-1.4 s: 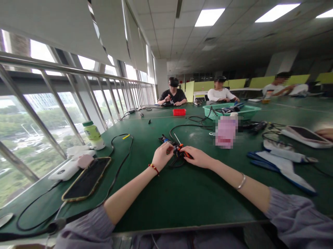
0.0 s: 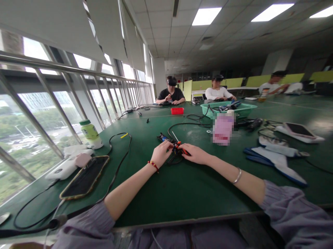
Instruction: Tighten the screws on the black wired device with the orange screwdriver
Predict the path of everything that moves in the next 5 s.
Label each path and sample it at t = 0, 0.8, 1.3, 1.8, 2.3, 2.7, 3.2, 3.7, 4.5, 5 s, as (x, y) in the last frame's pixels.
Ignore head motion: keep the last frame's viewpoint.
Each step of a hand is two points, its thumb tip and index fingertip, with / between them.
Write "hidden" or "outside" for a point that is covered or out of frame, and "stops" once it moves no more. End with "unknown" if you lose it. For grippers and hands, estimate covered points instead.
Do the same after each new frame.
orange and black screwdriver: (181, 147) (182, 134) (189, 138) (191, 138) (189, 139) (188, 139) (186, 137) stops
left hand: (170, 149)/(173, 149) (170, 148)/(173, 150) (171, 149)/(172, 140) (172, 151)/(174, 141) (172, 150)/(173, 142) (173, 150)/(173, 142) (173, 150)/(171, 143) stops
right hand: (183, 155)/(177, 150) (180, 145)/(177, 134) (189, 133)/(190, 136) (189, 132)/(193, 136) (186, 135)/(190, 137) (186, 135)/(189, 139) (188, 138)/(191, 131) (188, 139)/(188, 131) (188, 138)/(189, 129) (189, 136)/(190, 129)

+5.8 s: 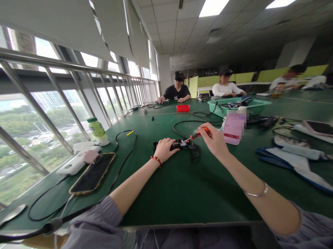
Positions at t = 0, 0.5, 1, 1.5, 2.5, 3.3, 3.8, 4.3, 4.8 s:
left hand: (179, 149)/(176, 142) (179, 149)/(176, 142) (178, 149)/(176, 142) (178, 149)/(176, 142) (178, 149)/(176, 142) (179, 148)/(177, 139) (182, 149)/(182, 134) (181, 150)/(184, 142) (179, 148)/(183, 143)
right hand: (199, 130)/(199, 133) (197, 132)/(198, 134) (196, 135)/(196, 132) (196, 135)/(197, 127) (196, 135)/(197, 130) (198, 133)/(199, 128) (198, 135)/(199, 126) (197, 134)/(198, 130) (196, 135)/(197, 132)

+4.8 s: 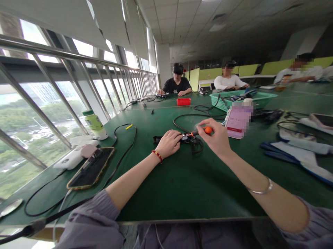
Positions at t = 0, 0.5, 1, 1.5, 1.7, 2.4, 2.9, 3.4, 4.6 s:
left hand: (179, 142)/(184, 137) (179, 143)/(184, 137) (179, 143)/(184, 137) (179, 143)/(184, 137) (179, 143)/(184, 137) (179, 143)/(184, 137) (179, 143)/(184, 137) (179, 143)/(184, 137) (172, 134)/(167, 122)
right hand: (198, 128)/(200, 125) (199, 127)/(200, 126) (199, 128)/(201, 122) (198, 129)/(201, 120) (197, 128)/(199, 129) (197, 132)/(199, 121) (196, 130)/(198, 125) (195, 131)/(198, 124) (197, 131)/(201, 117)

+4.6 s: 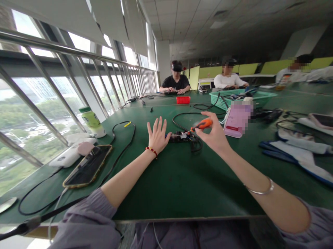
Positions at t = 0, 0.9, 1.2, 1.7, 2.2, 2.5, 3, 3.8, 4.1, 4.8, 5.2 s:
left hand: (171, 132)/(167, 120) (153, 126)/(150, 113) (150, 125)/(147, 113) (147, 129)/(146, 122) (147, 132)/(148, 131) stops
right hand: (197, 130)/(201, 116) (197, 127)/(198, 124) (196, 127)/(199, 121) (198, 127)/(200, 120) (198, 126)/(198, 131) (199, 127)/(200, 121) (198, 128)/(199, 124) (198, 125)/(199, 127) (198, 126)/(199, 128) (199, 127)/(200, 123) (197, 126)/(199, 128)

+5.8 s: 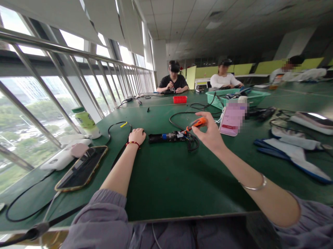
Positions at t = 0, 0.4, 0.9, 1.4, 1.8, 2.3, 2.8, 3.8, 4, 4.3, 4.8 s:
orange and black screwdriver: (193, 127) (193, 127) (197, 129) (197, 131) (197, 132) (196, 132) (195, 129) (200, 127) stops
right hand: (193, 128)/(195, 118) (191, 130)/(194, 118) (192, 127)/(195, 120) (191, 127)/(195, 127) (191, 128)/(194, 123) (191, 129)/(192, 126) (191, 129)/(193, 122) (200, 125)/(201, 126) (199, 125)/(200, 127) (198, 121)/(200, 128) (197, 121)/(200, 126)

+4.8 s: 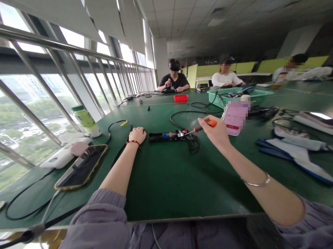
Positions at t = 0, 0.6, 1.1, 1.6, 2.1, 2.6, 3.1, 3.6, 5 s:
right hand: (199, 120)/(202, 126) (199, 123)/(200, 121) (197, 124)/(200, 117) (197, 124)/(200, 118) (198, 122)/(201, 120) (197, 122)/(201, 120) (198, 121)/(200, 125) stops

